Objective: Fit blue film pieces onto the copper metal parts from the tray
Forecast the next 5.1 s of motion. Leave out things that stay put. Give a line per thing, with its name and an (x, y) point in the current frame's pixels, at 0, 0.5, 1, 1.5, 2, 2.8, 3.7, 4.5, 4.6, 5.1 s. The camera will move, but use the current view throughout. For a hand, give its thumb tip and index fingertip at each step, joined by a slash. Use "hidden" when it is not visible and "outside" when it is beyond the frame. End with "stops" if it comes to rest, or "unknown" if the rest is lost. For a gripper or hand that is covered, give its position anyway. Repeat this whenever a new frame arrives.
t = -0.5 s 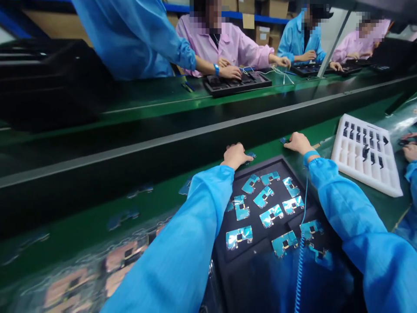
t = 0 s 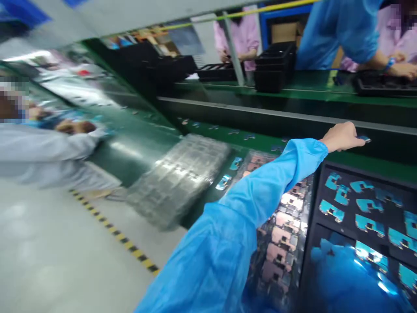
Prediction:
blue-filmed metal plate: (364, 138) (244, 171) (266, 185) (314, 201) (359, 193) (393, 272) (407, 300) (400, 301) (407, 307) (399, 309)
blue-filmed metal plate: outside (398, 230) outside outside (392, 214) (396, 218) stops
left hand: (364, 144)/(357, 146) (248, 178)/(248, 172) (270, 189)/(265, 179) (334, 208)/(314, 205) (383, 204)/(358, 200) (395, 293)/(387, 270) (396, 301)/(412, 293) (381, 283)/(392, 294) (386, 290)/(397, 299) outside

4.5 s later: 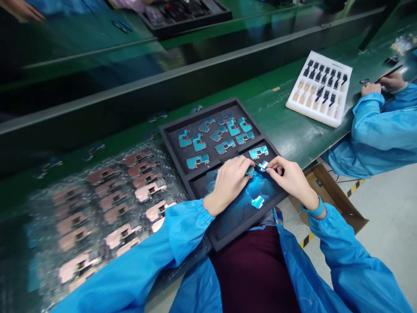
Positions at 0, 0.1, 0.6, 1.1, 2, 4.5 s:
blue-filmed metal plate: (255, 169) (257, 168) (242, 176) (217, 189) (207, 190) hidden
left hand: (245, 171)/(252, 170) (247, 171)/(253, 170) (245, 191)/(258, 192) (235, 183)/(233, 180) (221, 184)/(218, 185) unknown
right hand: (268, 170)/(269, 169) (269, 168)/(268, 168) (272, 166)/(272, 166) (263, 165)/(263, 164) (242, 177)/(236, 177) (224, 94)/(227, 86)

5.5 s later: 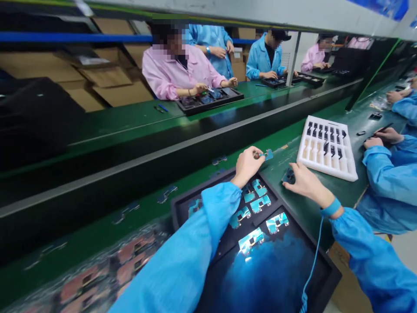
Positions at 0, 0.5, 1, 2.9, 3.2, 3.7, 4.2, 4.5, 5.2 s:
blue-filmed metal plate: (288, 177) (271, 171) hidden (271, 167) stops
blue-filmed metal plate: hidden hidden hidden hidden (291, 183) (280, 174) stops
blue-filmed metal plate: hidden hidden hidden (257, 140) (305, 185) (292, 184) stops
copper plate with peelable blue film: hidden hidden hidden hidden hidden hidden (201, 169) (204, 296) outside
left hand: (262, 157)/(262, 155) (264, 161)/(263, 159) (286, 159)/(283, 161) unknown
right hand: (285, 182)/(288, 166) (268, 172)/(274, 156) (278, 175)/(282, 152) (263, 147)/(264, 143) (313, 186)/(311, 183) (286, 193)/(276, 183) (248, 249)/(235, 230) (205, 293)/(215, 275) outside

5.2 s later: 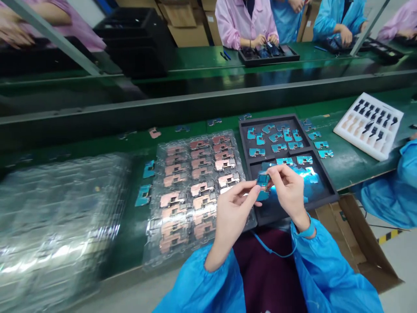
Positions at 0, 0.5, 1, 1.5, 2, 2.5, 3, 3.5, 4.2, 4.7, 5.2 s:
copper plate with peelable blue film: (263, 184) (261, 188) (253, 186) (247, 181) (250, 186) (238, 190) (196, 151) hidden hidden hidden hidden
blue-filmed metal plate: hidden hidden hidden hidden hidden hidden hidden (261, 108) (261, 98) (215, 182) (228, 189)
small blue film piece: (263, 189) (261, 194) (255, 196) (293, 197) hidden hidden hidden hidden hidden hidden hidden
left hand: (260, 186)/(259, 185) (259, 191)/(258, 184) (250, 187)/(249, 185) (245, 180)/(246, 176) (250, 184)/(245, 185) (232, 189)/(229, 187) (205, 149)/(204, 149) (200, 166)/(207, 158) (187, 162)/(195, 150) (226, 183)/(224, 186) (234, 190)/(234, 188)
right hand: (270, 169)/(265, 176) (266, 182)/(260, 184) (265, 205)/(258, 206) (294, 192)/(294, 191) (257, 191)/(259, 194) (259, 196)/(256, 196) unknown

